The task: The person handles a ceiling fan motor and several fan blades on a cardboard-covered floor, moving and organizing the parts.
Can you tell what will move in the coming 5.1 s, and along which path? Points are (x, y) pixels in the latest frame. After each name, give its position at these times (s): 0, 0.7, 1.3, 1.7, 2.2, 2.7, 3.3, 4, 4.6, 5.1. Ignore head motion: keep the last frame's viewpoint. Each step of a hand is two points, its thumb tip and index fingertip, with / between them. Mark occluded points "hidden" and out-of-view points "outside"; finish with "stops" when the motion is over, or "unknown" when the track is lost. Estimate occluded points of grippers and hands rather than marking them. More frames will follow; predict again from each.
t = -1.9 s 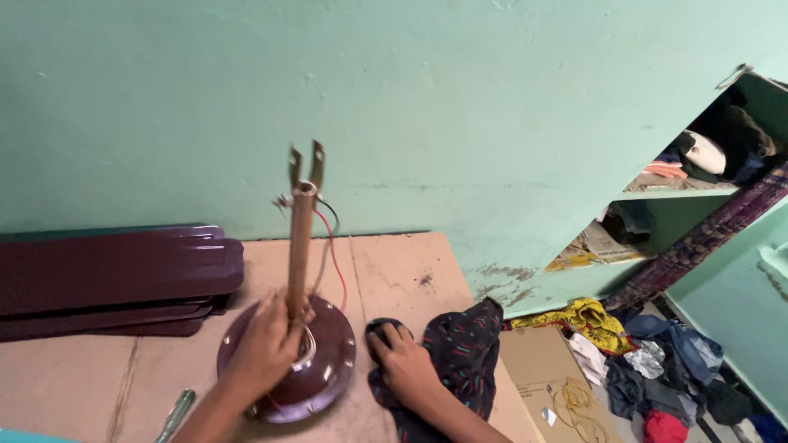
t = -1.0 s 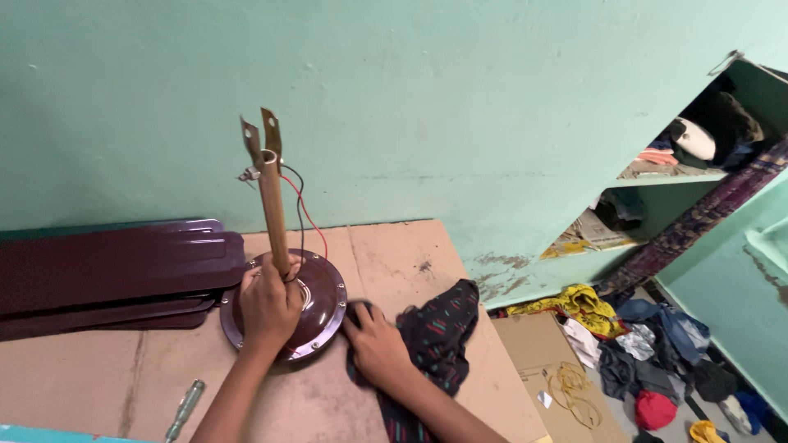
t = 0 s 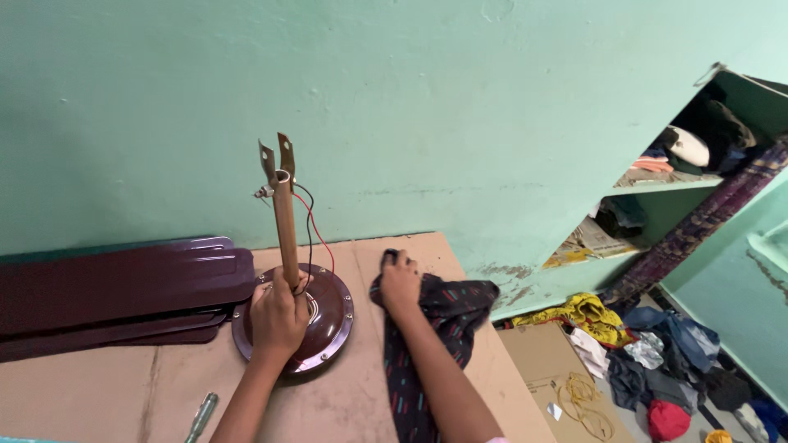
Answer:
maroon ceiling fan motor with downrod: (293, 315) (302, 317) (294, 317) (290, 317) (292, 318) (294, 319) (295, 320) (305, 317) (307, 323) (307, 328)
dark patterned cloth: (437, 322) (463, 377) (488, 390) (464, 366) (455, 360) (458, 337) (474, 359) (489, 351) (440, 355) (439, 368)
left hand: (300, 287)/(298, 275) (311, 288)/(306, 277) (301, 287)/(297, 278) (298, 288)/(293, 278) (300, 288)/(293, 278) (302, 290)/(297, 282) (301, 289)/(296, 280) (311, 289)/(307, 280) (311, 296)/(302, 275) (293, 348)/(270, 308)
right hand: (390, 271)/(392, 259) (448, 334)/(426, 315) (493, 322)/(484, 297) (458, 294)/(468, 288) (463, 288)/(461, 261) (437, 268)/(445, 256) (423, 322)/(403, 308) (457, 318)/(432, 304) (408, 338)/(389, 300) (458, 328)/(426, 298)

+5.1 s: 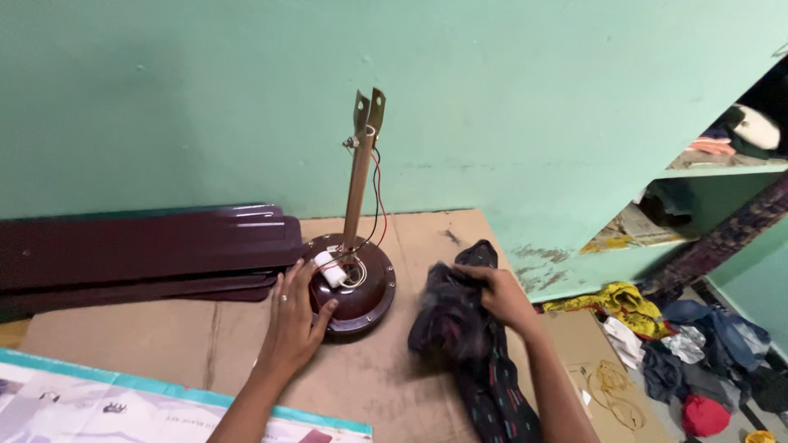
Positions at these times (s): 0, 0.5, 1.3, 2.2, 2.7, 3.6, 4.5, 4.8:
dark patterned cloth: (465, 330) (468, 331) (424, 300) (417, 284) (427, 335) (431, 303) (441, 323) (442, 320)
left hand: (332, 300)/(312, 263) (334, 293)/(296, 248) (349, 313)/(306, 256) (347, 313)/(308, 258) (345, 315)/(306, 262) (320, 290)/(308, 259) (327, 302)/(308, 272) (353, 327)/(309, 266)
right hand: (485, 293)/(455, 264) (507, 276)/(506, 280) (375, 260)/(373, 251) (360, 255)/(353, 243) (370, 348)/(368, 309) (399, 283)/(387, 257) (409, 265)/(389, 254) (403, 278)/(384, 260)

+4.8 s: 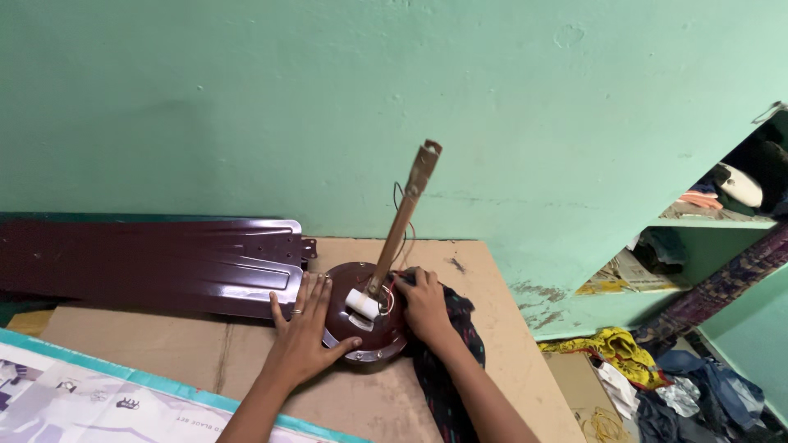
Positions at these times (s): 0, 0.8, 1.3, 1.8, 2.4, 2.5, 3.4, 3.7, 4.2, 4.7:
dark patterned cloth: (446, 345) (456, 349) (462, 351) (465, 351) (467, 358) (468, 361) (466, 357) (463, 355) (455, 338) (455, 365)
right hand: (411, 300)/(393, 281) (424, 328)/(405, 293) (432, 335)/(408, 303) (428, 349)/(404, 315) (422, 375)/(396, 341) (424, 367)/(397, 335) (428, 335)/(406, 306) (432, 341)/(415, 308) (410, 307)/(390, 286) (390, 385)/(380, 365)

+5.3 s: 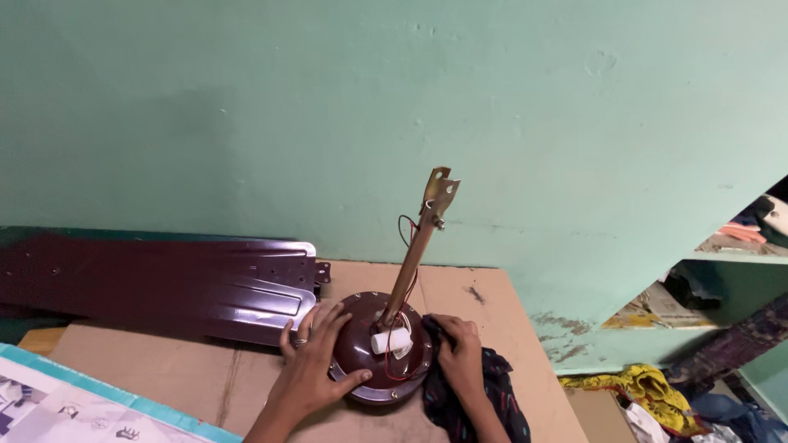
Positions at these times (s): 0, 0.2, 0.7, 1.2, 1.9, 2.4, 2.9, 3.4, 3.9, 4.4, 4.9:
maroon ceiling fan motor with downrod: (377, 345) (377, 346) (380, 347) (377, 345) (376, 341) (391, 351) (391, 351) (388, 335) (519, 349) (519, 352) (529, 368)
dark patterned cloth: (480, 388) (481, 379) (488, 387) (484, 391) (471, 425) outside (280, 305) (242, 299) (265, 297) (259, 298) (338, 288)
left hand: (372, 377)/(346, 311) (375, 383)/(347, 309) (375, 388)/(350, 309) (372, 385)/(347, 311) (357, 372)/(333, 310) outside/(344, 331) (268, 313)/(251, 230) (306, 341)/(300, 310) (304, 339)/(304, 297) (303, 337)/(310, 294) (317, 232)/(316, 224)
right hand: (445, 341)/(431, 319) (438, 357)/(422, 325) (432, 407)/(418, 373) (429, 393)/(422, 352) (456, 436)/(460, 386) (309, 365)/(327, 277) (415, 249)/(426, 230) (389, 265)/(392, 294) (545, 279)/(538, 305) (534, 279)/(532, 292) (426, 328)/(475, 282)

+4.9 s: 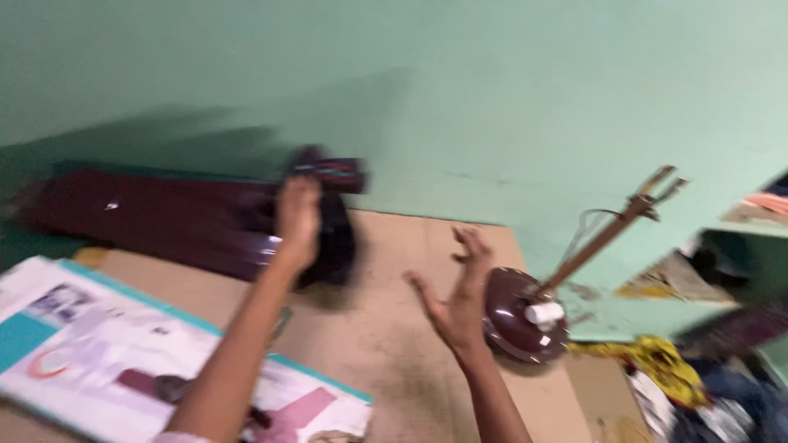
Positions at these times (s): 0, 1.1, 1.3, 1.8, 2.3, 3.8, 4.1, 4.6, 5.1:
dark patterned cloth: (323, 228) (312, 268) stops
maroon fan blade: (160, 221) (144, 239) (162, 242) (285, 291) (271, 297) (279, 304) (281, 315) (252, 304) (281, 320)
maroon fan blade: (123, 198) (123, 198) (123, 198) (123, 198) (116, 206) (363, 189) (286, 271) (254, 271) (278, 291)
left hand: (309, 184)/(308, 177) (172, 241)/(94, 251) (153, 247)/(85, 266) (157, 235)/(160, 235) (145, 252)/(146, 254) (166, 247)/(173, 244) (174, 244)/(187, 243) (162, 241)/(187, 240) (199, 249)/(199, 239)
right hand: (412, 275)/(461, 231) (291, 262)/(304, 257) (325, 267)/(332, 262) (438, 295)/(442, 302) (312, 216)/(332, 207) (245, 63)/(216, 31) (219, 226)/(194, 220) (189, 224)/(173, 212) (255, 224)/(250, 198)

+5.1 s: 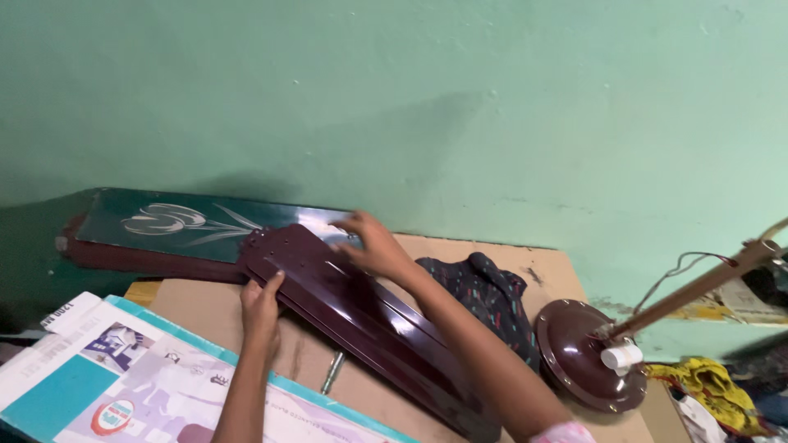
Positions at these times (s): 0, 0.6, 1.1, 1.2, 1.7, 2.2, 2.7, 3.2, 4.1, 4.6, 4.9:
maroon fan blade: (357, 347) (354, 338) (392, 336) (404, 326) (429, 255) (539, 204) (554, 193) (530, 205) (505, 258) (502, 277) (511, 282)
maroon fan blade: (367, 322) (373, 326) (430, 350) (455, 344) (561, 276) outside outside (737, 268) (673, 291) (617, 260) (621, 297)
green-handled tester screwdriver: (332, 372) (332, 372) (332, 372) (332, 372) (377, 326) (442, 245) (455, 264) (455, 264) (455, 264) hidden hidden
dark-handled pliers: outside outside outside outside outside outside outside (311, 402) (390, 271) (439, 248) (425, 259)
white and teal fan blade box: (185, 394) (185, 394) (185, 394) (185, 394) (185, 394) (185, 394) (185, 394) (228, 383) (249, 355) (249, 355) (244, 366)
left hand: (280, 273)/(278, 262) (256, 271)/(261, 261) (289, 253)/(282, 240) (310, 275)/(302, 266) (368, 319)/(365, 303) (433, 238)/(419, 233) (390, 359)/(410, 299) outside/(364, 402) (396, 256)/(398, 245) (452, 245)/(448, 220) (392, 354)/(397, 281)
right hand: (335, 250)/(331, 224) (393, 312)/(394, 317) (419, 305)/(410, 302) (429, 298)/(420, 291) (484, 266)/(485, 260) (563, 255)/(570, 250) (558, 249)/(565, 249) (551, 245)/(557, 247) (533, 282)/(536, 276) (534, 293)/(535, 292) (540, 297)/(540, 292)

